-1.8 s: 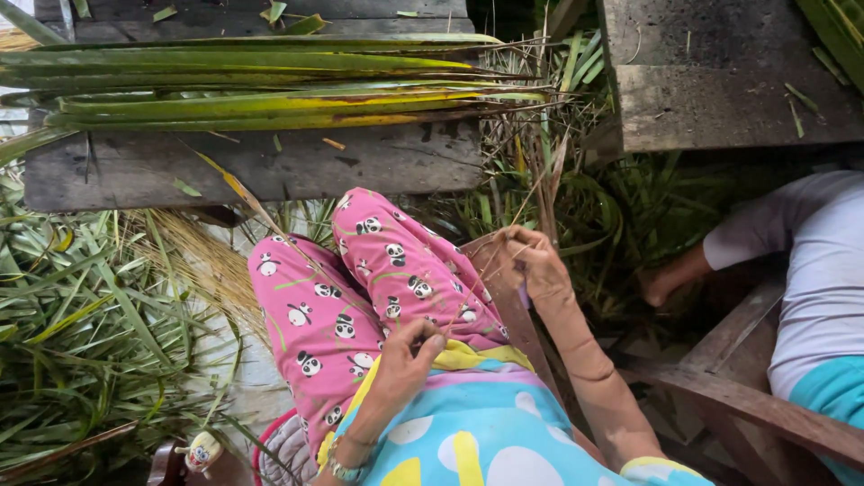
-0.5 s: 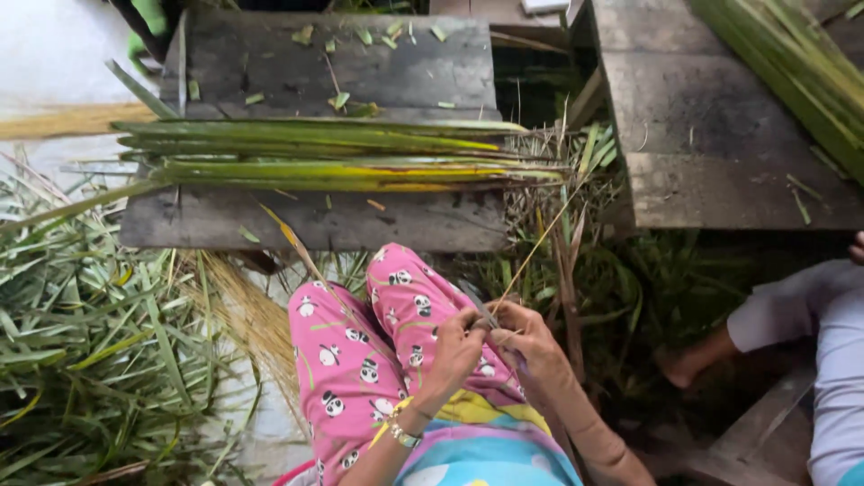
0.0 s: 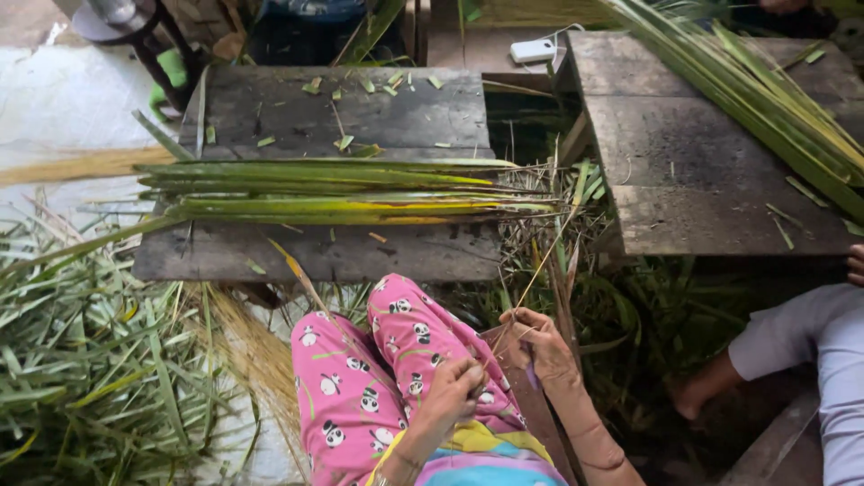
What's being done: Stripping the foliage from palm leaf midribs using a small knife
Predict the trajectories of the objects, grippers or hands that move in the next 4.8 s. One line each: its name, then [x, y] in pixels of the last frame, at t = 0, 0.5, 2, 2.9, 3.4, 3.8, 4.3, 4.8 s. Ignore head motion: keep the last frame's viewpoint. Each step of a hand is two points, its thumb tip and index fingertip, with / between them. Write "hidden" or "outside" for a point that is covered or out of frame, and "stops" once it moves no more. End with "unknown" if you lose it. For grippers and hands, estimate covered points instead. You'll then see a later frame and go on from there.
small knife with purple handle: [522, 344] [550, 319] [513, 346] [566, 304] [594, 289] [598, 282] [535, 332] [535, 342]
thin tan palm midrib: [520, 300] [512, 322] [517, 304] [512, 330] [416, 325] [441, 297] [494, 337] [497, 345]
left hand: [481, 371]/[479, 382] [445, 413]/[446, 421] [475, 366]/[481, 377] [410, 452]/[416, 457] [390, 380]/[393, 369] [437, 319]/[442, 312] [487, 355]/[487, 353] [487, 369]/[489, 373]
right hand: [513, 328]/[504, 323] [537, 289]/[527, 281] [505, 349]/[493, 339] [569, 277]/[556, 264] [567, 299]/[584, 267] [587, 299]/[597, 276] [520, 307]/[518, 298] [526, 318]/[520, 310]

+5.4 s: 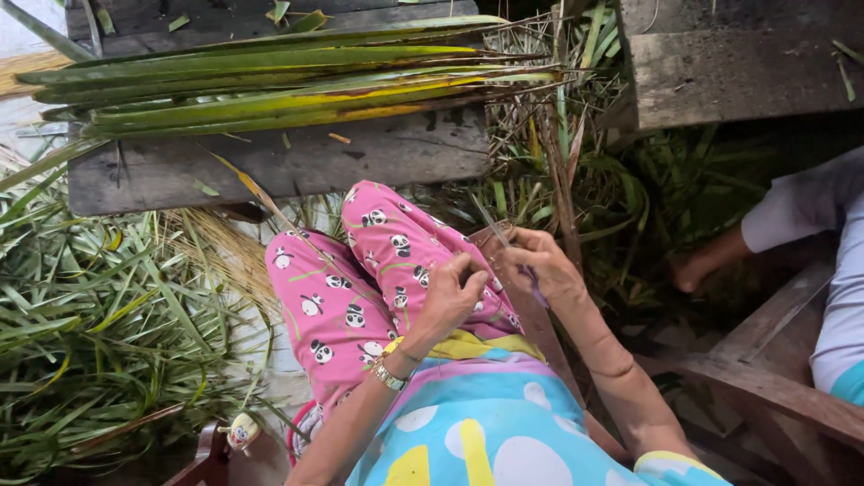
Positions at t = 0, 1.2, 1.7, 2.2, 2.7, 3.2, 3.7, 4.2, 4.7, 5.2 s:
small knife with purple handle: [510, 251] [533, 245] [523, 267] [524, 264] [542, 265] [528, 267] [499, 276] [516, 275] [562, 231] [498, 278]
thin tan palm midrib: [491, 257] [499, 253] [499, 240] [492, 260] [491, 238] [493, 261] [507, 242] [500, 254] [515, 261] [505, 245]
left hand: [484, 275]/[489, 279] [478, 285]/[480, 292] [474, 273]/[477, 279] [478, 284]/[478, 289] [468, 282]/[470, 288] [476, 293]/[477, 300] [476, 279]/[478, 285] [470, 296]/[471, 304] [463, 326]/[466, 334] [475, 286]/[477, 293]
right hand: [500, 254]/[499, 245] [522, 222]/[529, 222] [516, 263]/[501, 242] [504, 244]/[504, 237] [524, 230]/[512, 222] [512, 240]/[519, 239] [491, 281]/[490, 269] [501, 273]/[499, 265] [564, 195]/[560, 190] [494, 287]/[483, 265]

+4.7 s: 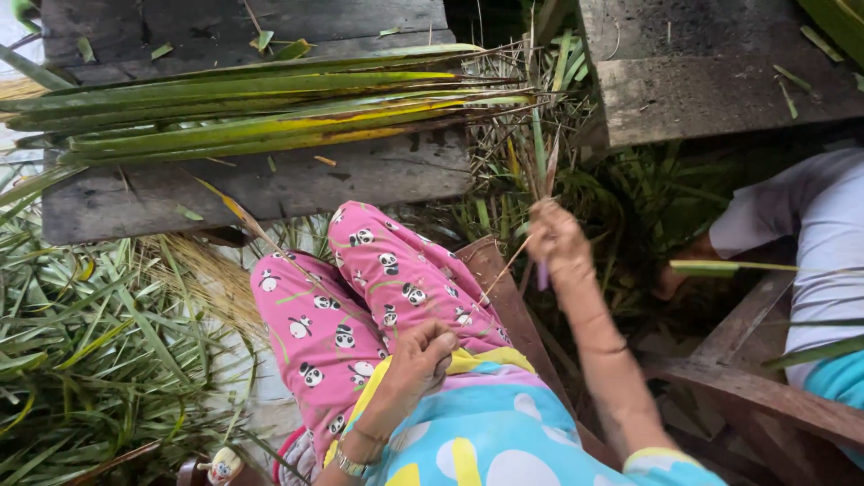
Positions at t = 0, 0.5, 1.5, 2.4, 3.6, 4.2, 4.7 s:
small knife with purple handle: [543, 246] [484, 292] [509, 291] [556, 236] [496, 259] [504, 260] [478, 274]
thin tan palm midrib: [499, 275] [489, 260] [474, 266] [470, 260] [476, 262] [500, 225] [508, 215]
left hand: [452, 340]/[455, 348] [462, 300]/[464, 307] [448, 314]/[453, 319] [430, 331]/[436, 332] [464, 280]/[470, 282] [469, 279]/[475, 283] [469, 272]/[473, 282]
right hand: [542, 211]/[538, 206] [480, 300]/[469, 280] [497, 290]/[479, 263] [557, 205]/[550, 200] [490, 265]/[478, 253] [498, 259]/[485, 248] [478, 287]/[472, 269]

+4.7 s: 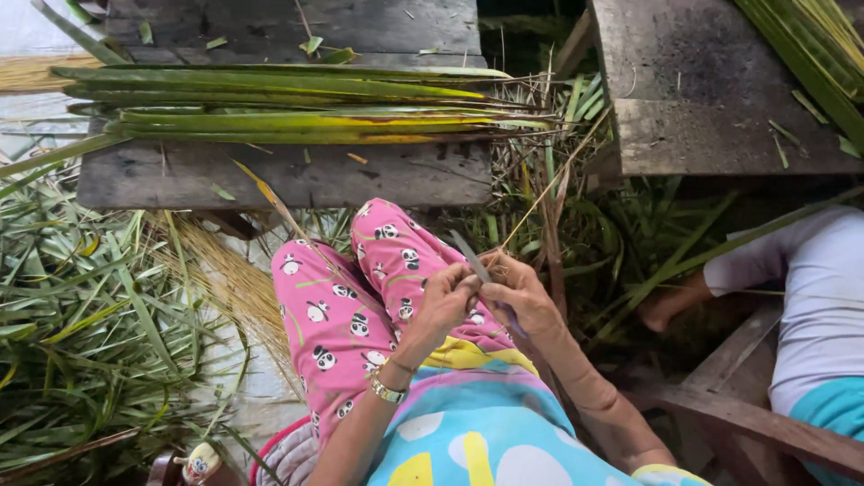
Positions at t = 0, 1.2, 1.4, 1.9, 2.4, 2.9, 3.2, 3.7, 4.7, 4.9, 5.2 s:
small knife with purple handle: [485, 278] [533, 272] [540, 268] [599, 231] [551, 260] [541, 255] [533, 253] [531, 252] [408, 206] [407, 201] [426, 220]
thin tan palm midrib: [520, 224] [504, 263] [494, 274] [339, 299] [215, 319] [257, 314] hidden hidden hidden hidden hidden
yellow and brown leaf strip: [269, 194] [269, 194] [269, 194] [269, 194] [269, 194] [269, 194] [269, 194] [264, 150] [332, 208] [333, 204] [348, 222]
long narrow olive palm leaflet: [57, 155] [57, 155] [57, 155] [57, 155] [57, 155] [57, 155] [57, 155] [57, 155] [57, 155] [57, 155] [202, 248]
left hand: [475, 276]/[478, 286] [440, 344]/[446, 345] [426, 360]/[431, 365] [354, 365]/[360, 373] [231, 350]/[234, 345] [279, 329]/[260, 335] [286, 263]/[284, 260] [334, 187]/[338, 195] [407, 232]/[405, 242] [319, 185]/[311, 169] [304, 166]/[294, 150]
right hand: [483, 291]/[479, 273] [528, 248]/[514, 239] [537, 237]/[522, 230] [605, 197]/[596, 189] [545, 245]/[545, 250] [531, 243]/[534, 242] [524, 245]/[530, 243] [525, 244]/[528, 244] [393, 214]/[402, 212] [398, 212]/[405, 212] [411, 234]/[419, 234]

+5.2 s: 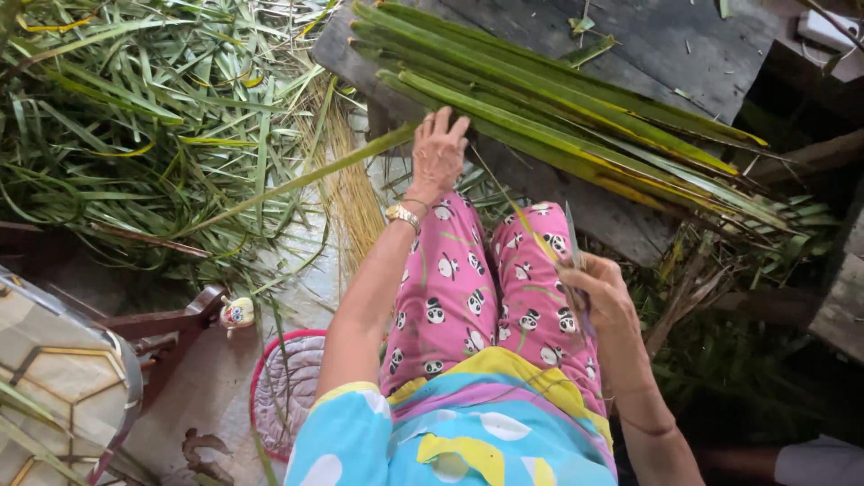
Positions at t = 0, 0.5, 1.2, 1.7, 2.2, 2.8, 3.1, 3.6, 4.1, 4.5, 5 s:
small knife with purple handle: [578, 267] [623, 343] [651, 380] [737, 396] outside [630, 299] [605, 284] [608, 329] [602, 316] [613, 336] [618, 333]
yellow and brown leaf strip: [537, 239] [609, 315] [641, 354] [732, 385] [828, 288] hidden hidden hidden hidden hidden hidden
green palm leaflet with dry tip: hidden [477, 174] [486, 181] [493, 184] [530, 186] [625, 162] [668, 238] [685, 279] [683, 296] [699, 307] [702, 302]
long narrow olive palm leaflet: [344, 161] [348, 155] [363, 198] [368, 198] [375, 190] [426, 158] stops
left hand: [464, 137]/[466, 118] [445, 145]/[451, 130] [458, 159]/[461, 137] [459, 154]/[471, 136] [479, 143]/[487, 141] [565, 218]/[571, 215] [586, 265]/[593, 274] [595, 289]/[592, 302] [601, 299]/[600, 311] [616, 317]/[608, 325] [621, 324]/[609, 337]
right hand: [554, 272]/[561, 276] [620, 345]/[621, 338] [639, 387]/[634, 361] [718, 420]/[712, 390] outside [624, 297]/[626, 276] [598, 286]/[599, 270] [609, 310]/[614, 306] [598, 325]/[606, 314] [611, 340]/[613, 321] [614, 336]/[624, 336]

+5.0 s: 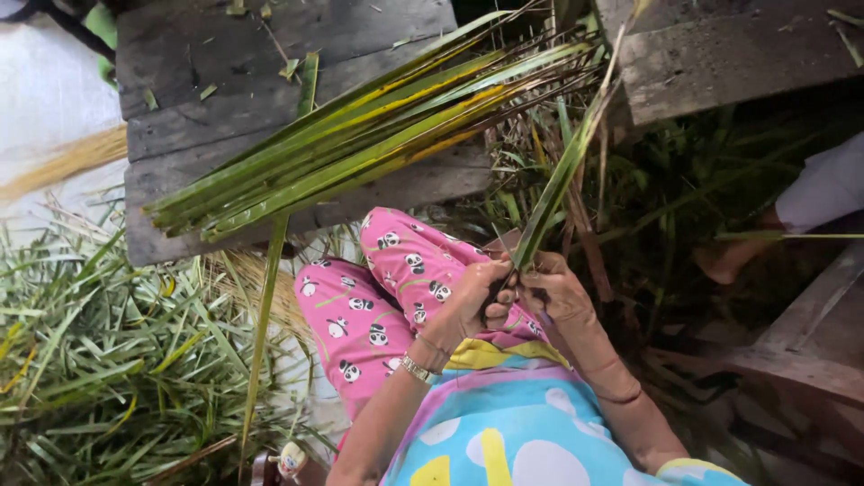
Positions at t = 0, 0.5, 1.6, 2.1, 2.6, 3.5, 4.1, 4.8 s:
small knife with purple handle: [516, 267] [516, 270] [531, 261] [535, 269] [603, 203] [631, 256] [500, 301] [561, 241]
green palm leaflet with dry tip: [556, 189] [558, 191] [556, 191] [573, 207] [560, 241] [528, 235] [542, 246] [563, 234]
left hand: [510, 260]/[510, 277] [510, 270]/[511, 287] [527, 268]/[529, 286] [529, 276]/[529, 295] [515, 298]/[516, 317] [476, 311]/[477, 329] [491, 312]/[491, 327] [418, 389]/[414, 408]
right hand: [516, 272]/[521, 267] [514, 282]/[520, 274] [523, 275]/[536, 244] [531, 278]/[532, 274] [617, 206]/[590, 181] [629, 268]/[625, 254] [501, 312]/[496, 297] [562, 246]/[553, 239]

